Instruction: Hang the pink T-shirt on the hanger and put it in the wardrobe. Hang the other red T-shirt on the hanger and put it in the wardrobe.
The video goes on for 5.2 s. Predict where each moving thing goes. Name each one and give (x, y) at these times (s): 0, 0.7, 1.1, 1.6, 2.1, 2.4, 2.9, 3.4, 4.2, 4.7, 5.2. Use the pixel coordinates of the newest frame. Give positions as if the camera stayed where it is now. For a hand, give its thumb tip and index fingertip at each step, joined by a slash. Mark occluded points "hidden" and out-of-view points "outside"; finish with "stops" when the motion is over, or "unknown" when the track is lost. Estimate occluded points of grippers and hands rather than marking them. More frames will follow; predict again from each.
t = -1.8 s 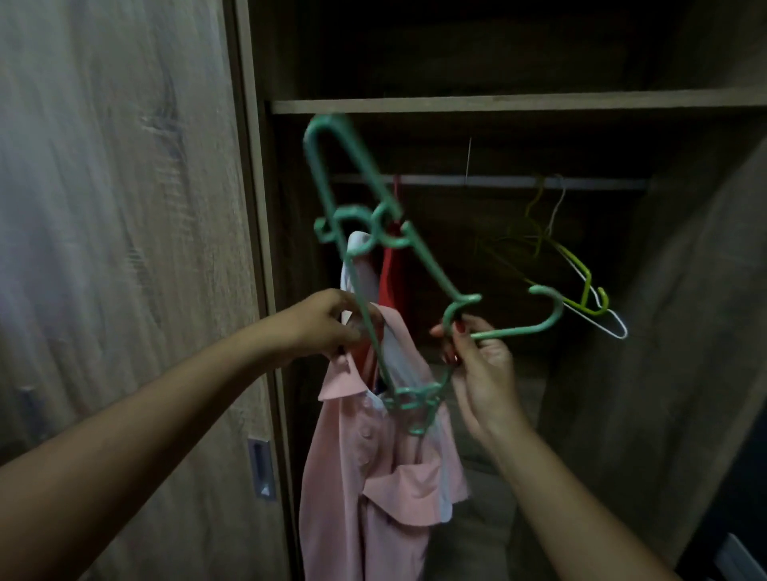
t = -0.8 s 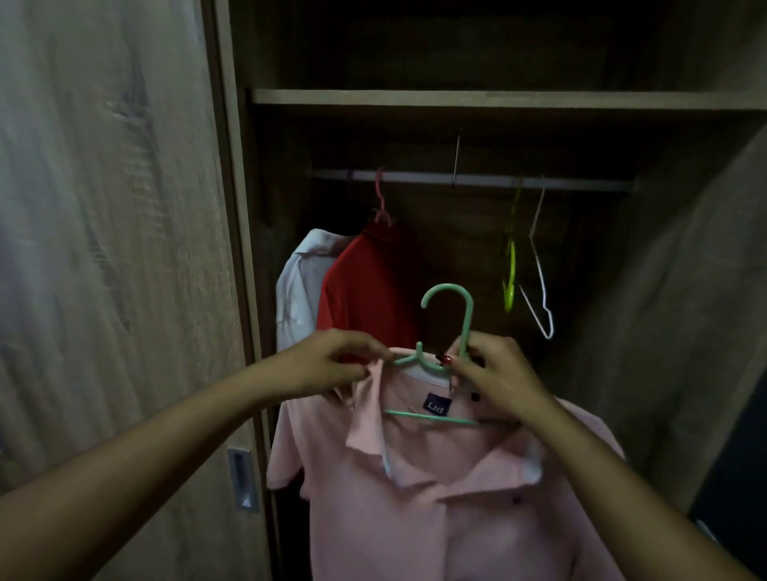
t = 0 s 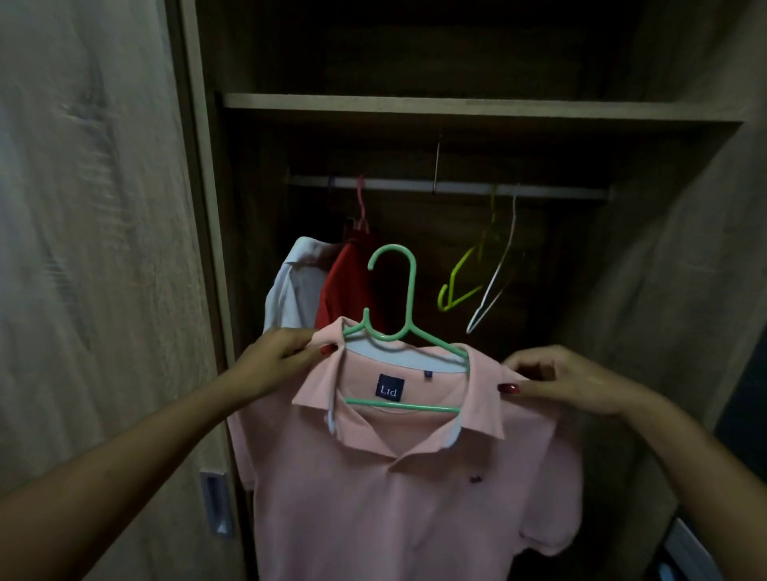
pink polo shirt: (401, 485) (489, 447) (441, 403) (403, 381) (407, 392) (391, 413) (451, 322) stops
mint green plastic hanger: (407, 335) (469, 278) (426, 236) (403, 212) (399, 230) (393, 231) (399, 228) stops
left hand: (338, 346)/(336, 361) (319, 326)/(305, 324) (285, 372)/(282, 364) (225, 290)/(206, 237) (220, 299)/(203, 251) (220, 317)/(201, 270) (159, 418)/(136, 371) outside outside outside outside
right hand: (504, 386)/(490, 383) (586, 311)/(563, 317) (476, 281)/(457, 282) (403, 243)/(397, 242) (387, 286)/(389, 275) (366, 304)/(374, 269) (235, 362)/(216, 322) outside outside outside outside

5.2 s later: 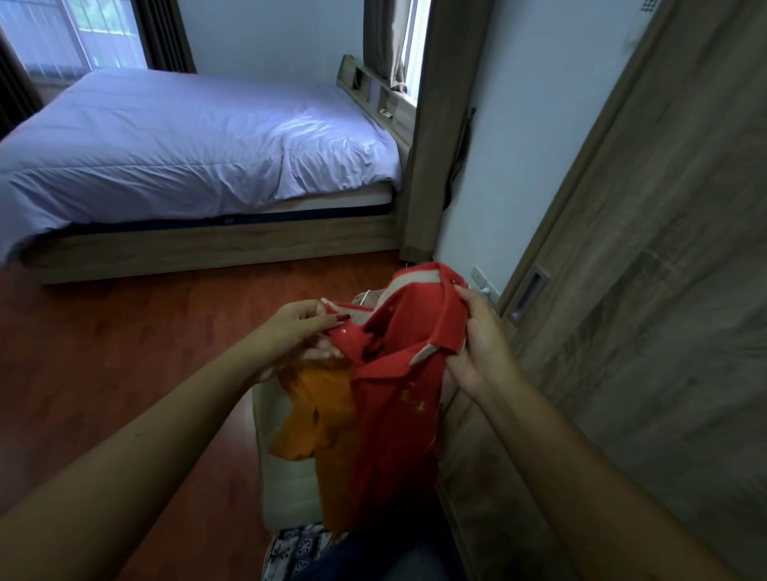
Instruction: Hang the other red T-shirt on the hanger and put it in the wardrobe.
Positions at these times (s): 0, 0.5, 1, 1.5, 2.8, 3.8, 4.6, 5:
red polo shirt with white trim: (395, 383) outside hidden hidden hidden hidden hidden hidden
left hand: (347, 325)/(341, 327) (614, 399)/(632, 398) unknown
right hand: (455, 284)/(437, 276) outside unknown

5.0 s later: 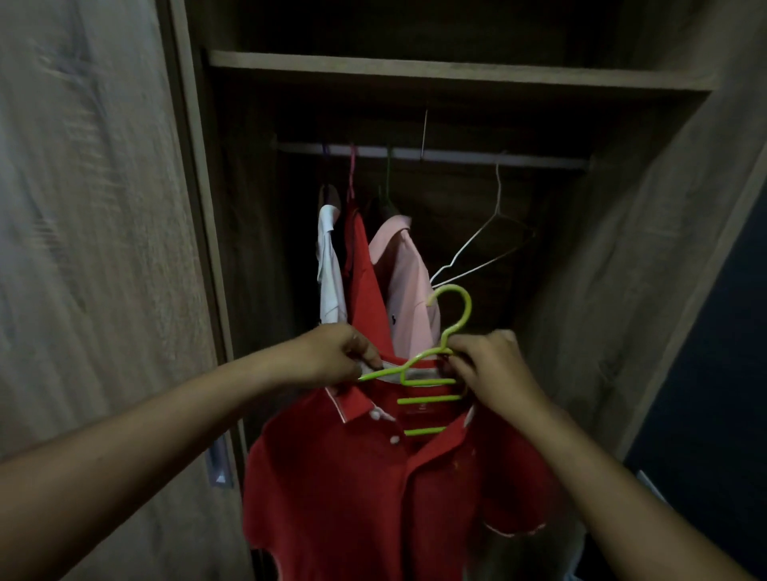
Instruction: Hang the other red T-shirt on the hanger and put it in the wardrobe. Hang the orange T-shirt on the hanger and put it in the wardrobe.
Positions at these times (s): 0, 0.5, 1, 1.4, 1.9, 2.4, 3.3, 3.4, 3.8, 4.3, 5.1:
red polo shirt with white trim: (389, 485) (427, 466) (478, 439) (554, 402) (626, 403) (575, 333) (534, 335) (605, 354) stops
lime green plastic hanger: (431, 371) (461, 343) (514, 325) (577, 285) (630, 274) (559, 207) (531, 189) stops
white wire hanger: (489, 228) (489, 228) (489, 228) (489, 228) (502, 215) (497, 217) (517, 190) (534, 191) stops
left hand: (363, 369)/(385, 362) (348, 341)/(337, 360) (400, 302)/(396, 315) (452, 268)/(456, 279) (520, 260)/(508, 273) (458, 276)/(469, 267) (439, 291)/(446, 268) (420, 296)/(429, 273) (42, 414)/(61, 381) outside outside
right hand: (449, 360)/(446, 365) (474, 329)/(466, 334) (532, 318)/(522, 312) (714, 352)/(658, 323) outside/(709, 327) (571, 247)/(563, 247) (502, 244)/(504, 222) (469, 252)/(463, 226) (161, 329)/(141, 315) outside outside

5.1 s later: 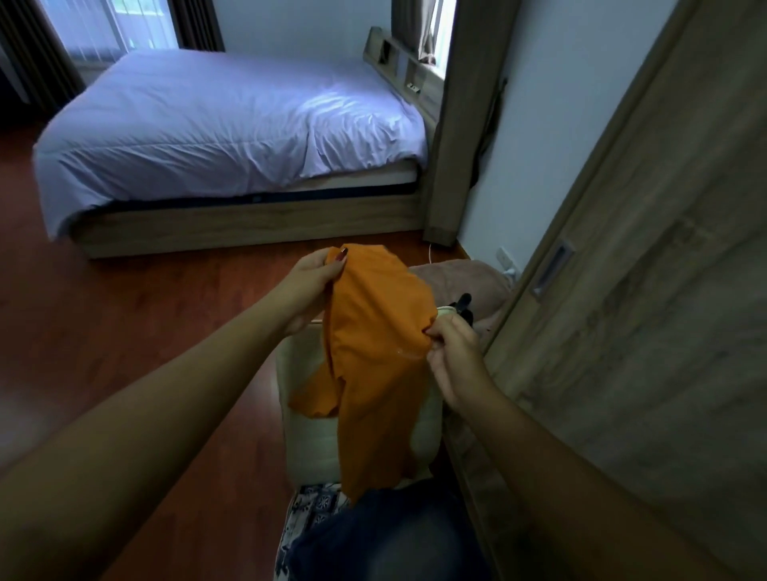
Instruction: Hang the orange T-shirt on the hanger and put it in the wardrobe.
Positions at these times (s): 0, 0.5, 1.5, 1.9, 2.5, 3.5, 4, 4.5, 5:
left hand: (350, 255)/(359, 266) outside unknown
right hand: (425, 327)/(436, 330) outside unknown

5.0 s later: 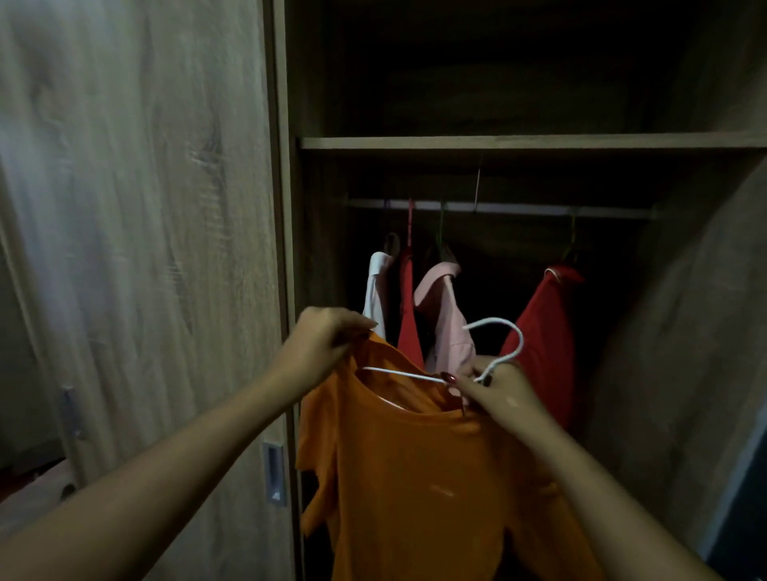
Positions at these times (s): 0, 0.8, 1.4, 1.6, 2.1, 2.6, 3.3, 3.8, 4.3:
orange T-shirt: (425, 479) (450, 473) (471, 469) (541, 487) (648, 510) (607, 422) (556, 401) (552, 418) (515, 400)
white wire hanger: (449, 381) (440, 329) (486, 328) (542, 340) (671, 349) (611, 268) (554, 262) (556, 268) (547, 268)
left hand: (353, 335)/(375, 317) (332, 345)/(343, 349) (384, 339)/(389, 355) (469, 322)/(469, 341) (505, 305)/(511, 309) (473, 305)/(490, 291) (472, 345)/(501, 320) (468, 403)/(492, 391) (374, 470)/(386, 456)
right hand: (451, 382)/(463, 396) (496, 361)/(491, 363) (566, 367)/(568, 399) (656, 379)/(640, 408) outside (651, 305)/(641, 317) (567, 294)/(558, 305) (561, 333)/(557, 312) (424, 414)/(412, 383)

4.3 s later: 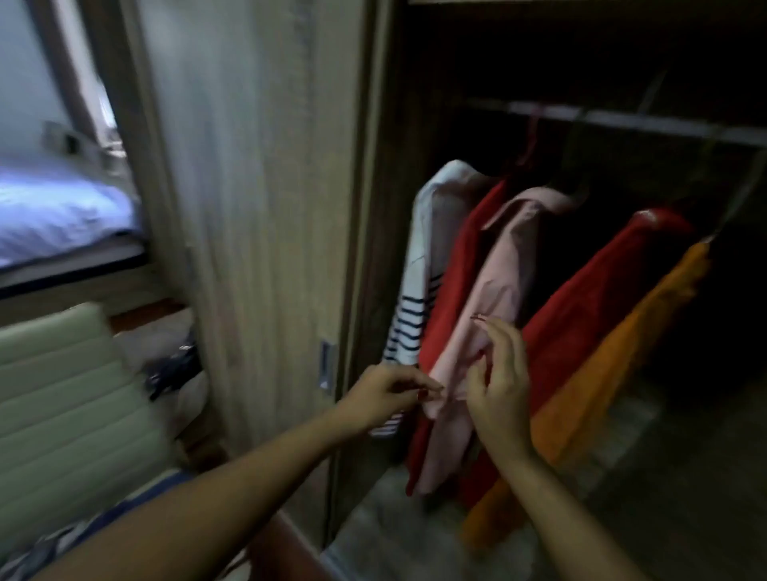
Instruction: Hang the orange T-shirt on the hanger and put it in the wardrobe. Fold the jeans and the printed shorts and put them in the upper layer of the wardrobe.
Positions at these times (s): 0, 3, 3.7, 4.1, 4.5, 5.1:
blue jeans: (138, 503) (118, 535) (73, 579) (88, 578) outside outside
left hand: (402, 398)/(419, 389) outside outside/(17, 574) outside outside outside
right hand: (470, 362)/(467, 324) (160, 494)/(154, 489) (119, 564)/outside (171, 577)/(119, 578) outside/(121, 575) (133, 547)/(140, 538)

